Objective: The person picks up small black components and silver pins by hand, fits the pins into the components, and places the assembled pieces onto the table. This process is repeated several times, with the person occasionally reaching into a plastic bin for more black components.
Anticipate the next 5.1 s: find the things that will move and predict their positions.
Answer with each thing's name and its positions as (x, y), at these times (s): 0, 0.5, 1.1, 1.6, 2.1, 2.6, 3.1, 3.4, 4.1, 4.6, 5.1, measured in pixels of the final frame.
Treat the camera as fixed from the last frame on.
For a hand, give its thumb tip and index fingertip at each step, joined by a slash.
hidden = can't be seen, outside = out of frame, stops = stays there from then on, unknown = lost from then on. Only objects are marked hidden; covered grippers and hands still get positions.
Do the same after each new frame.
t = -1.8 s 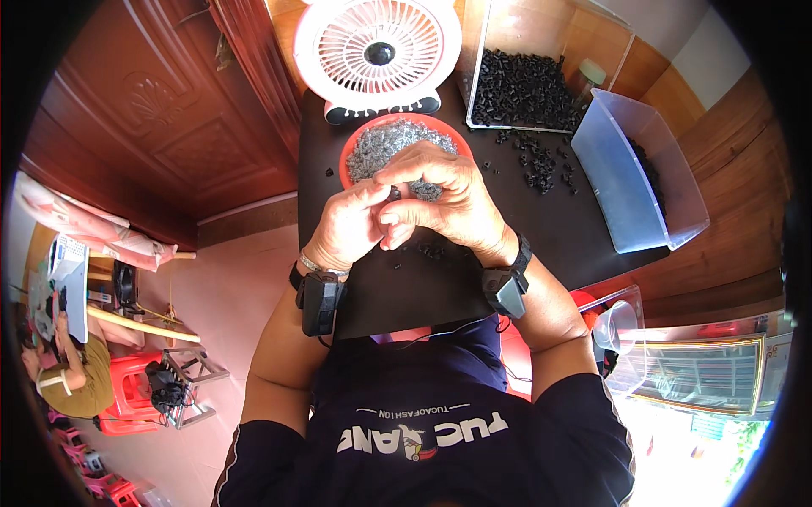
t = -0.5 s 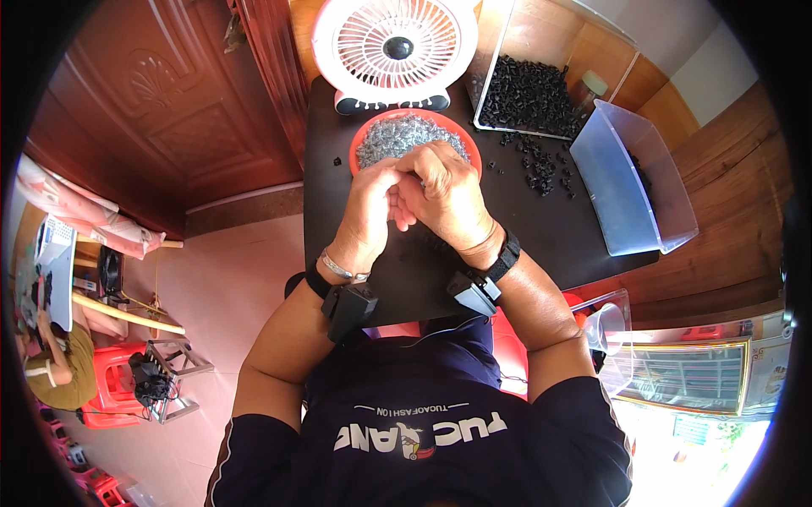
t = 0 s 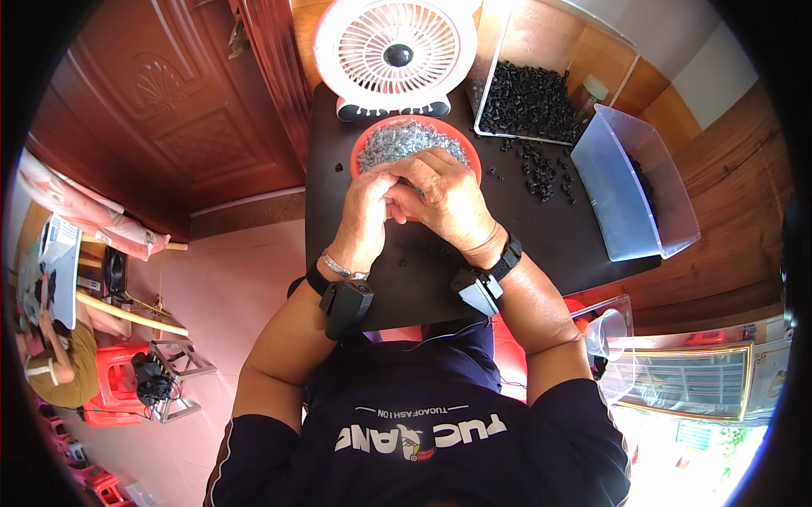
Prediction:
small black plastic component: hidden hidden (406, 178) (408, 170) (418, 179) (418, 187) (418, 191) (423, 194) (421, 196) (420, 191) (406, 182)
small silver pin: hidden hidden hidden hidden (425, 177) (422, 188) (424, 189) (429, 194) (429, 192) stops
left hand: (388, 167)/(412, 176) (389, 162)/(413, 174) (396, 168)/(413, 180) (403, 169)/(412, 186) (410, 175)/(413, 193) (411, 183)/(408, 198) (412, 187)/(412, 202) (416, 188)/(414, 204) (415, 191)/(414, 206) (415, 186)/(413, 201) (388, 182)/(409, 194)
right hand: (396, 192)/(395, 170) (403, 181)/(398, 163) (411, 186)/(402, 168) (419, 167)/(408, 160) (432, 180)/(426, 169) (425, 193)/(423, 184) (431, 194)/(426, 187) (433, 198)/(430, 190) (436, 198)/(436, 189) stops

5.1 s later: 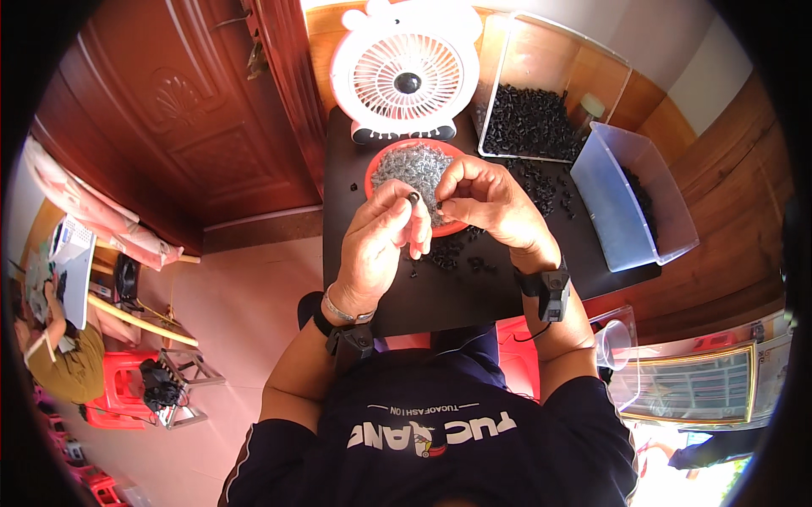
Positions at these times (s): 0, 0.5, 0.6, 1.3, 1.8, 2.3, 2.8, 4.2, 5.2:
small black plastic component: (414, 198) (421, 238) (422, 244) hidden hidden (433, 216) hidden (451, 193) (448, 182)
small silver pin: (439, 205) (426, 238) (427, 243) hidden hidden hidden hidden hidden hidden
left hand: (397, 197)/(416, 209) (410, 236)/(423, 243) (413, 245)/(423, 249) (421, 235)/(422, 239) (415, 231)/(432, 233) (419, 215)/(444, 222) (435, 168)/(451, 179) (449, 190)/(440, 207) (446, 184)/(450, 196)
right hand: (444, 211)/(444, 200) (431, 246)/(425, 235) (432, 250)/(426, 240) (430, 237)/(430, 234) (424, 256)/(417, 235) (436, 227)/(433, 212) (446, 186)/(444, 169) (458, 198)/(456, 191) (463, 187)/(456, 180)

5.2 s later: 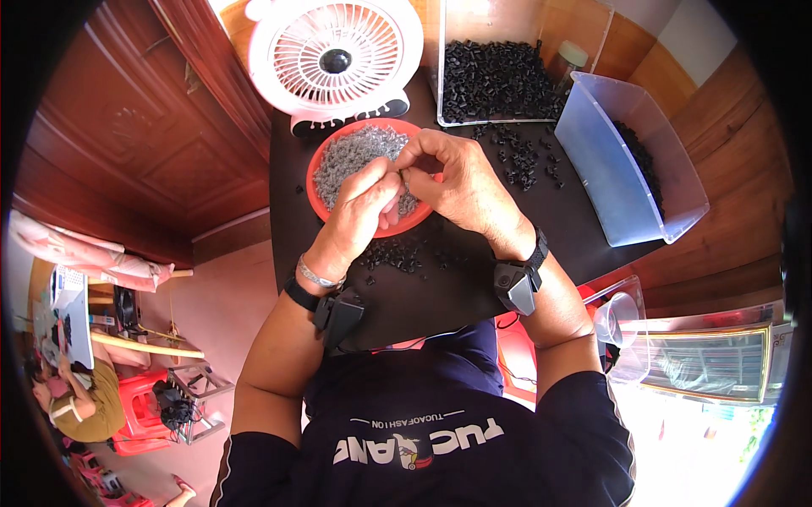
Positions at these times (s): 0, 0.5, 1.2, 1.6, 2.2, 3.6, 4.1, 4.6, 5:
left hand: (394, 175)/(404, 187) (392, 173)/(400, 191) (388, 173)/(400, 184) (397, 178)/(405, 188) (394, 174)/(393, 193) (402, 176)/(399, 191) (396, 170)/(405, 180) stops
right hand: (416, 176)/(406, 168) (407, 179)/(401, 168) (406, 176)/(404, 166) (409, 172)/(407, 165) (412, 178)/(407, 167) (417, 177)/(410, 169) (411, 174)/(403, 167) (400, 190)/(384, 170) (393, 191)/(381, 169)

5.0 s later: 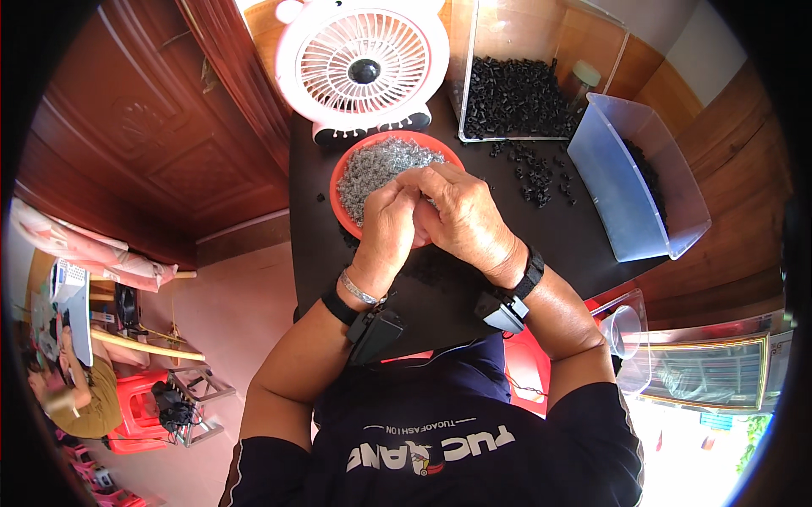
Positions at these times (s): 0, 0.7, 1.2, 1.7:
left hand: (413, 185)/(433, 189) (405, 176)/(420, 187) (407, 177)/(423, 188) (371, 164)/(392, 174)
right hand: (420, 204)/(411, 182) (419, 194)/(424, 161) (416, 196)/(419, 170) (551, 123)/(569, 114)

